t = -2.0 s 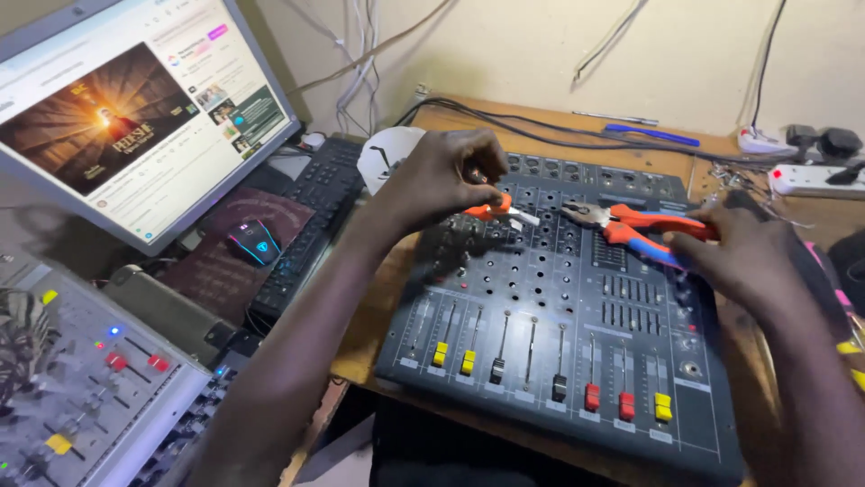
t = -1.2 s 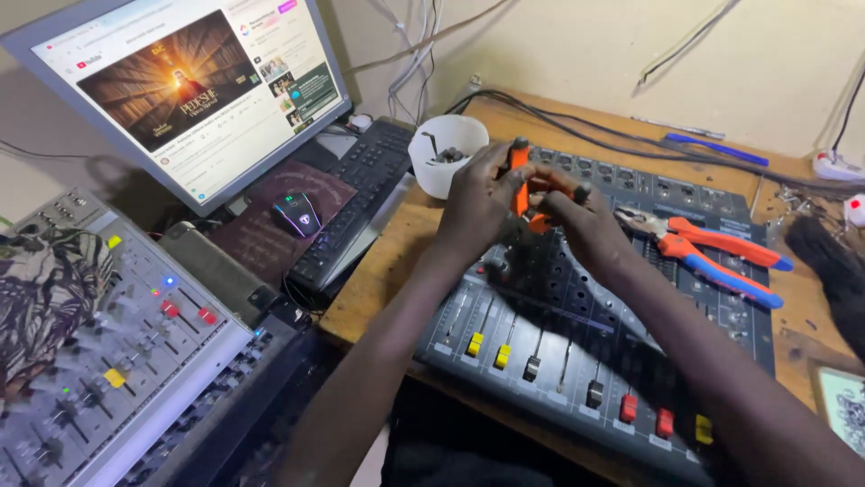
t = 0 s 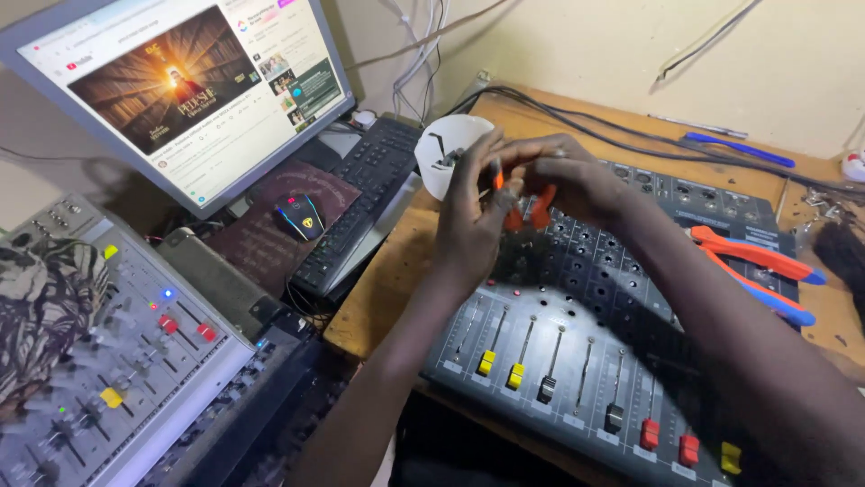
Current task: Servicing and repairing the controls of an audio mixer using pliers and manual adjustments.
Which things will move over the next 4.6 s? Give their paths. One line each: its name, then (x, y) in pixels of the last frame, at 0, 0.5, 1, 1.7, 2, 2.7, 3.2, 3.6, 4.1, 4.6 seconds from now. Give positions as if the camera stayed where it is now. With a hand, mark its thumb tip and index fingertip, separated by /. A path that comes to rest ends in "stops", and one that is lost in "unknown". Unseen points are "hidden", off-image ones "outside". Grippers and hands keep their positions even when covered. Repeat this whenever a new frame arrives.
orange and black handled pliers: (524, 208) (542, 207) (535, 211) (556, 203) (546, 209) (539, 190) (540, 203) (533, 206) (531, 225) (525, 218)
left hand: (519, 187)/(504, 135) (556, 170)/(557, 114) (560, 169)/(557, 112) (555, 177)/(534, 134) (537, 167)/(534, 157) (532, 169)/(545, 168) (536, 174)/(543, 170) (519, 195)/(507, 175) (514, 196)/(525, 177) (509, 221)/(496, 202)
right hand: (528, 182)/(492, 169) (536, 194)/(539, 130) (529, 194)/(554, 131) (564, 179)/(538, 123) (557, 191)/(549, 116) (525, 199)/(550, 132) (547, 195)/(548, 141) (533, 185)/(500, 142) (530, 226)/(530, 146) (515, 196)/(488, 183)

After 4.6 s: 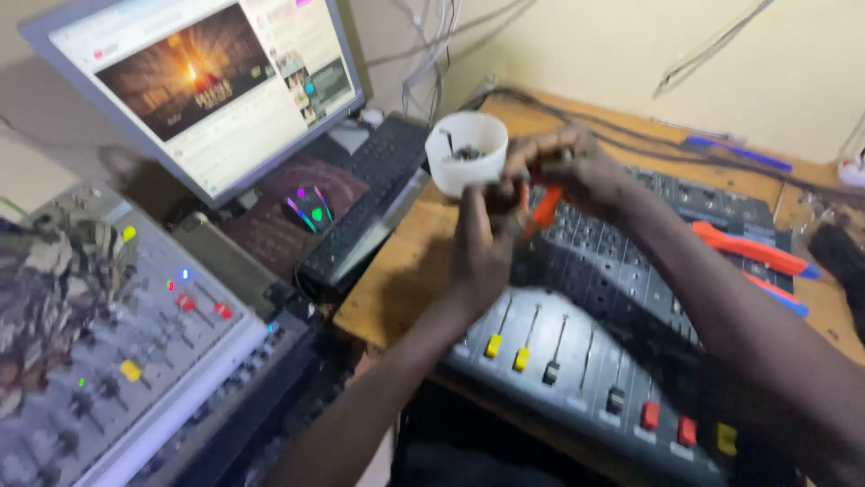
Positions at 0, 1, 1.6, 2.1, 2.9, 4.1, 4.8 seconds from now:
orange and black handled pliers: (538, 211) (549, 228) (543, 215) (549, 210) (557, 224) (547, 247) (533, 238)
left hand: (522, 213)/(509, 196) (535, 213)/(529, 199) (531, 190)/(536, 176) (529, 214)/(519, 194) (537, 231)/(528, 209) (525, 258)/(510, 233) (517, 228)/(532, 199)
right hand: (529, 189)/(504, 177) (553, 200)/(532, 178) (539, 219)/(549, 143) (555, 197)/(526, 175) (560, 200)/(532, 186) (544, 226)/(514, 222) (527, 237)/(533, 167)

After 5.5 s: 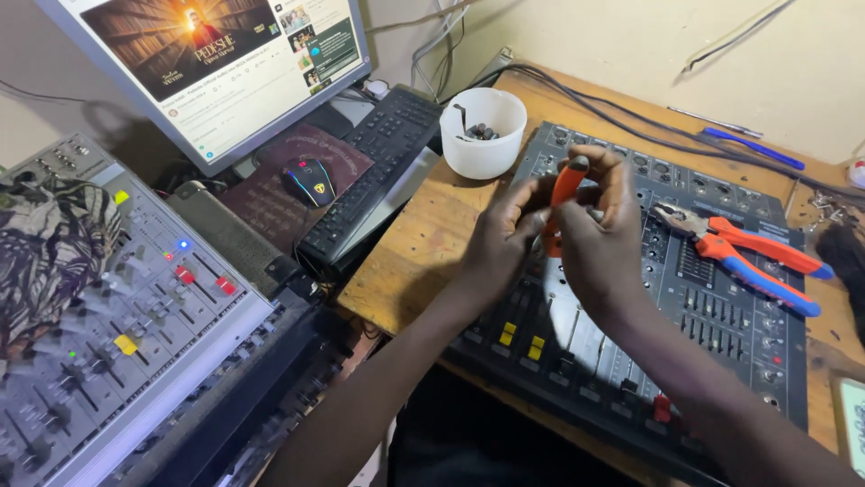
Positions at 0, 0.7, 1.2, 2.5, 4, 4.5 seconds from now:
orange and black handled pliers: (557, 216) (556, 215) (553, 230) (594, 205) (655, 309) (655, 309)
left hand: (548, 214)/(558, 188) (541, 201)/(554, 179) (545, 233)/(548, 203) (548, 248)/(554, 207) (562, 263)/(556, 233) (559, 249)/(544, 225)
right hand: (563, 217)/(567, 157) (559, 212)/(547, 138) (577, 214)/(550, 176) (616, 158)/(589, 140) (577, 240)/(561, 222) (571, 232)/(568, 216)

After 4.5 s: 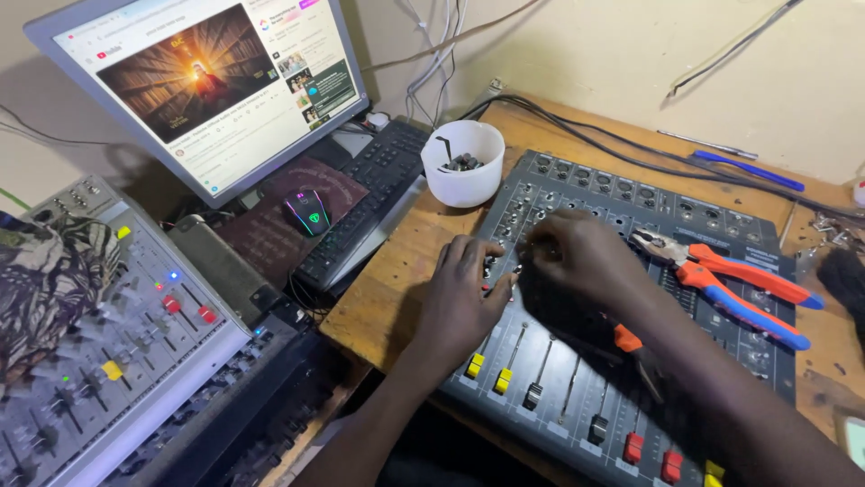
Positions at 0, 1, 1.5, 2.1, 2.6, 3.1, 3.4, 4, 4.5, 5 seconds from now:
left hand: (514, 281)/(501, 258) (520, 283)/(510, 255) (541, 267)/(531, 250) (551, 264)/(534, 250) (556, 271)/(536, 249) (556, 269)/(538, 255) (560, 270)/(540, 249) (556, 265)/(534, 254) (561, 267)/(533, 246) (550, 263)/(532, 246)
right hand: (534, 263)/(533, 246) (546, 259)/(530, 244) (555, 248)/(544, 236) (558, 249)/(550, 245) (559, 249)/(551, 243) (557, 247)/(552, 243) (556, 250)/(551, 241) (562, 249)/(551, 240) stops

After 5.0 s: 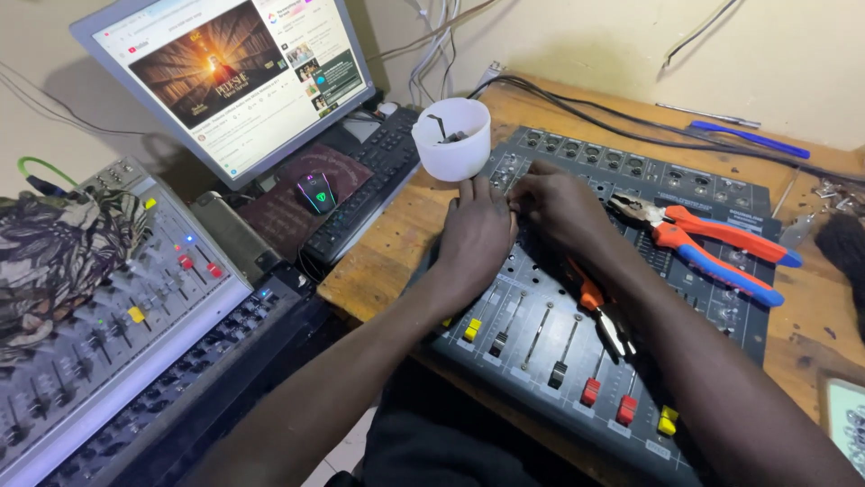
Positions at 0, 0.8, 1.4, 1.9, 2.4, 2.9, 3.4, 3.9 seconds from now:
left hand: (509, 218)/(492, 202) (551, 160)/(531, 173) (512, 247)/(507, 220) (505, 237)/(490, 234) (495, 245)/(487, 232) (498, 238)/(487, 228) stops
right hand: (527, 207)/(515, 200) (547, 184)/(540, 169) outside (789, 280)/(778, 265) (511, 222)/(504, 217) stops

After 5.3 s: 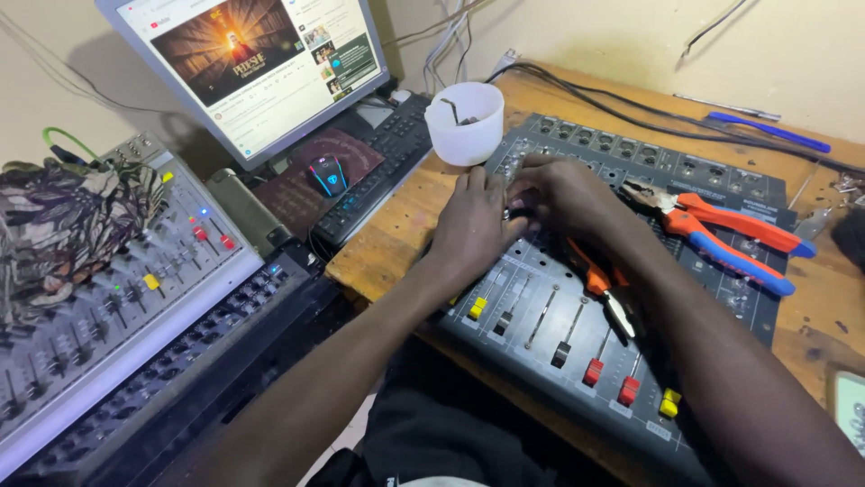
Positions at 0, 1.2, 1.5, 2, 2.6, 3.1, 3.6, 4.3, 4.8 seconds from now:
left hand: (517, 221)/(498, 204) (512, 213)/(494, 198) (507, 222)/(494, 206) (510, 216)/(496, 204) (529, 167)/(526, 157) (494, 236)/(494, 222) (497, 233)/(483, 229) (510, 232)/(489, 216) (498, 230)/(490, 226)
right hand: (519, 204)/(511, 201) (516, 201)/(510, 198) (517, 203)/(511, 199) (519, 202)/(512, 199) (531, 128)/(499, 153) (504, 218)/(498, 203) (509, 225)/(498, 219) (515, 216)/(507, 213) (515, 216)/(504, 214)

